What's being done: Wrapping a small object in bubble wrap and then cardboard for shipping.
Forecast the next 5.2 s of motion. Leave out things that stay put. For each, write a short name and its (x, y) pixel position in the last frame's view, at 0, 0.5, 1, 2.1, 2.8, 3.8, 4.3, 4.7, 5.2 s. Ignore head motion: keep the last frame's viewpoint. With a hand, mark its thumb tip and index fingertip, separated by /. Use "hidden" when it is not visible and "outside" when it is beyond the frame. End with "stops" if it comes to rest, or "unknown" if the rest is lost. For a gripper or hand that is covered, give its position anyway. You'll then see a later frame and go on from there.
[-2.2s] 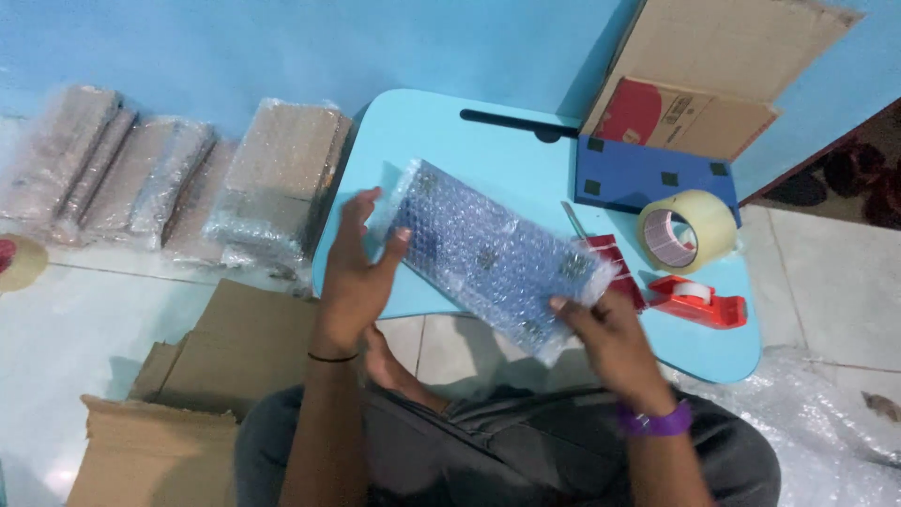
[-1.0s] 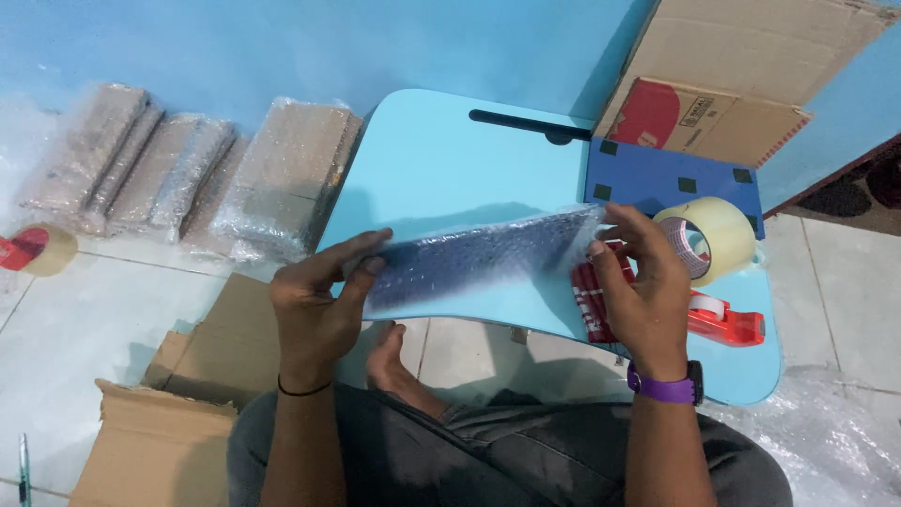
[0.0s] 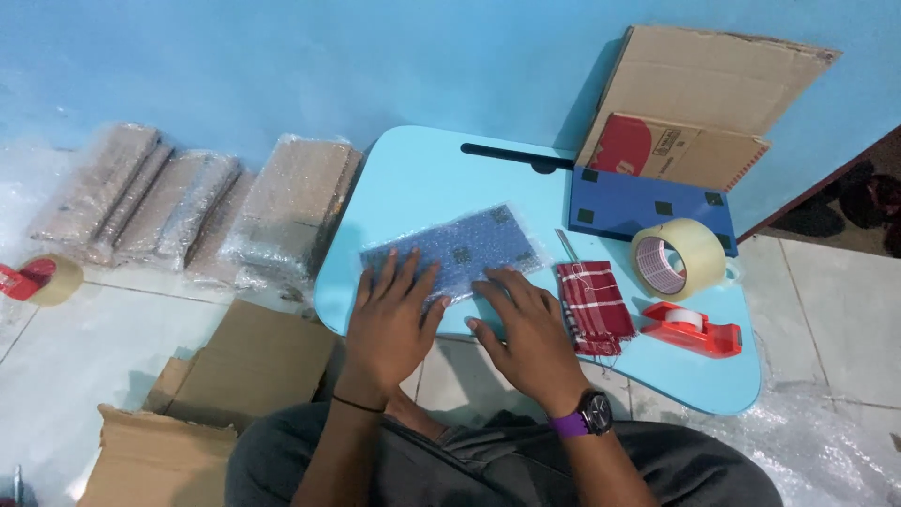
bubble-wrapped blue and white panel: (450, 255) (450, 255) (450, 255) (450, 255) (450, 255) (450, 255) (450, 255) (437, 260) (561, 170)
creased cardboard sheet with red star print: hidden hidden hidden (696, 66) (521, 151) (456, 276) (352, 220) (335, 230) (374, 249)
left hand: (447, 300)/(436, 265) (445, 297)/(430, 264) (442, 291)/(428, 256) (442, 292)/(428, 259) (402, 275)/(398, 235) (371, 270)/(324, 227) (283, 260)/(281, 252) (277, 263)/(267, 257) (309, 276)/(318, 265)
right hand: (472, 319)/(473, 284) (471, 320)/(471, 284) (705, 148)/(708, 112) (761, 12)/(762, 1) (637, 104)/(634, 104) (511, 220)/(504, 202) (545, 175)/(554, 164) (490, 244)/(533, 226) (673, 154)/(696, 134)

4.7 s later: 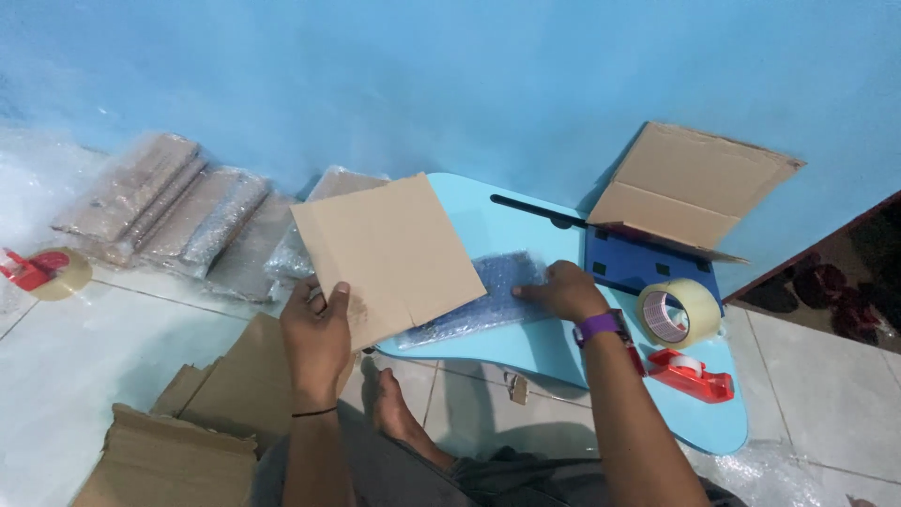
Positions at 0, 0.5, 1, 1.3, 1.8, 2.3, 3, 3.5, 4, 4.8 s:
bubble-wrapped blue and white panel: (472, 299) (613, 235) (472, 303) (470, 306) (480, 309) (502, 285) (483, 333) (473, 335) (477, 326) (494, 333)
creased cardboard sheet with red star print: (390, 261) (419, 282) (462, 310) (462, 310) (462, 310) (462, 310) (488, 338) (471, 344) (498, 327) (502, 333)
left hand: (339, 284)/(322, 278) (361, 300)/(366, 291) (388, 299)/(376, 281) (391, 319)/(380, 283) (382, 315)/(372, 277) (403, 323)/(347, 265) (426, 351)/(427, 354) (436, 353)/(421, 331) (448, 352)/(414, 324) (467, 380)/(468, 354)
right hand: (515, 290)/(550, 278) (694, 231)/(710, 218) (534, 293)/(548, 287) (547, 306)/(548, 298) (562, 319)/(550, 312) (570, 277)/(574, 261) (476, 253)/(471, 234) (456, 261)/(462, 231) (466, 373)/(474, 329) (488, 378)/(486, 339)

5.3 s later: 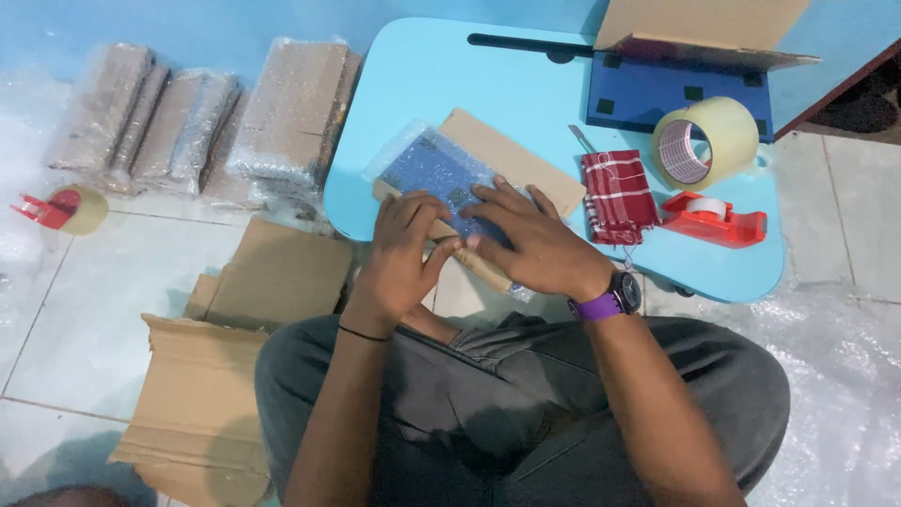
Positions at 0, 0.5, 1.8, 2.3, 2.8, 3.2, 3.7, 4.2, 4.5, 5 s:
bubble-wrapped blue and white panel: (462, 200) (450, 204) (466, 206) (457, 221) (470, 213) (464, 215) (461, 213) (465, 205) (453, 214) (455, 200)
creased cardboard sheet with red star print: (481, 194) (464, 193) (466, 209) (457, 209) (465, 206) (459, 209) (457, 208) (458, 196) (446, 206) (446, 192)
left hand: (464, 239)/(451, 213) (467, 251)/(437, 207) (447, 186)/(463, 177) (476, 247)/(462, 195) (470, 240)/(465, 194) (461, 221)/(464, 196) (442, 203)/(434, 171) (456, 205)/(427, 179) (461, 251)/(428, 194) (443, 246)/(406, 179)
right hand: (470, 237)/(467, 218) (479, 252)/(464, 227) (479, 246)/(462, 226) (473, 248)/(469, 231) (473, 239)/(491, 180) (483, 220)/(487, 184) (492, 209)/(489, 187) (466, 181)/(480, 169) (470, 174)/(480, 170) (448, 228)/(448, 208)

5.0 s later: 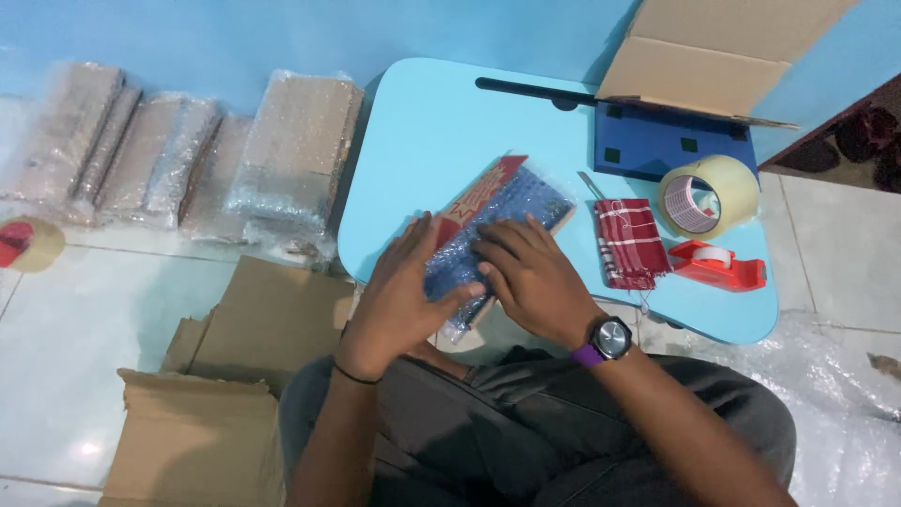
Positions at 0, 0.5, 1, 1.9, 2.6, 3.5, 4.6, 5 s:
bubble-wrapped blue and white panel: (486, 239) (483, 239) (492, 243) (493, 237) (506, 221) (510, 226) (506, 236) (506, 237)
creased cardboard sheet with red star print: (479, 232) (472, 231) (485, 237) (482, 231) (505, 224) stops
left hand: (482, 289)/(436, 218) (416, 262)/(388, 214) (403, 256)/(371, 210) (477, 278)/(445, 232) (493, 296)/(475, 234) (497, 298)/(500, 257) (421, 227)/(394, 203) (449, 223)/(441, 191)
right hand: (481, 267)/(476, 246) (499, 317)/(489, 295) (519, 302)/(505, 294) (531, 308)/(510, 293) (538, 302)/(519, 287) (539, 299)/(524, 288) (531, 298)/(517, 282) (530, 295)/(518, 286)

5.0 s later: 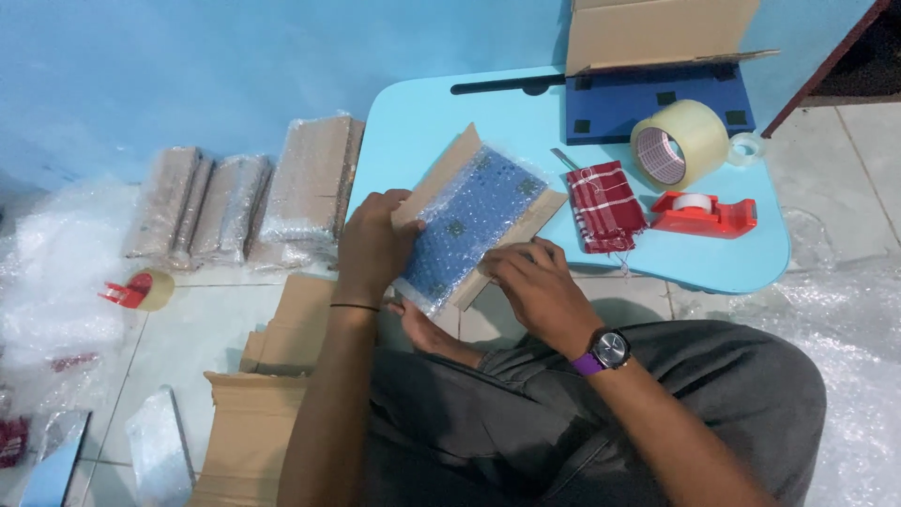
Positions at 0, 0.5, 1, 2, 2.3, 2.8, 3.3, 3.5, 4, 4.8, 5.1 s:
bubble-wrapped blue and white panel: (466, 228) (481, 230) (475, 231) (461, 246) (448, 247) (445, 247) (444, 247) (445, 247) (431, 255) (408, 252) (424, 228)
creased cardboard sheet with red star print: (466, 223) (468, 224) (450, 224) (420, 246) (406, 246) (398, 244) (396, 239) (395, 239) (361, 246) stops
left hand: (421, 225)/(410, 199) (444, 244)/(441, 222) (454, 261)/(445, 221) (389, 247)/(381, 219) (394, 256)/(385, 229) (399, 256)/(390, 236) (410, 257)/(383, 233) (411, 258)/(387, 237) (400, 296)/(372, 293) (386, 298)/(370, 262) (394, 301)/(404, 277)
right hand: (496, 277)/(484, 270) (487, 272)/(486, 268) (482, 270)/(468, 256) (489, 267)/(501, 237) (468, 283)/(475, 250) (453, 290)/(466, 248) (454, 291)/(469, 248) (454, 294)/(471, 248) (458, 188)/(433, 184) (458, 195)/(438, 187) (476, 201)/(466, 195)

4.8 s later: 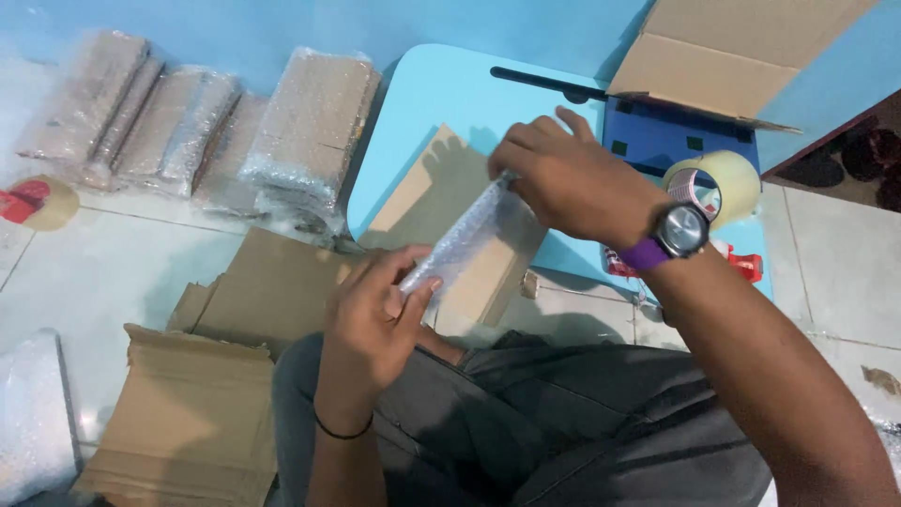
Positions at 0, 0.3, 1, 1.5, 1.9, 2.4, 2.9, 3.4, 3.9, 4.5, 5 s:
bubble-wrapped blue and white panel: (465, 237) (476, 213) (453, 223) (439, 233) (440, 235) (447, 235) (448, 233) (450, 234) (451, 235) (449, 235) (461, 234)
creased cardboard sheet with red star print: (450, 223) (450, 223) (437, 220) (429, 226) (430, 228) (442, 232) (442, 221) (445, 222) (446, 222) (444, 223) (457, 223)
left hand: (439, 285)/(429, 239) (436, 288)/(458, 264) (358, 227)/(356, 205) (354, 231)/(354, 204) (369, 227)/(347, 198) (393, 230)/(403, 206) (456, 259)/(411, 225) (466, 266)/(409, 215) (466, 262)/(419, 226) (462, 266)/(441, 230) (463, 268)/(448, 234)
right hand: (522, 186)/(501, 171) (523, 196)/(516, 187) (504, 206)/(498, 203) (501, 231)/(483, 222) (517, 256)/(484, 229) (488, 261)/(482, 265) (476, 255)/(470, 237) (470, 215)/(474, 186) (474, 201)/(477, 182) (455, 205)/(459, 157) (475, 193)/(474, 173)

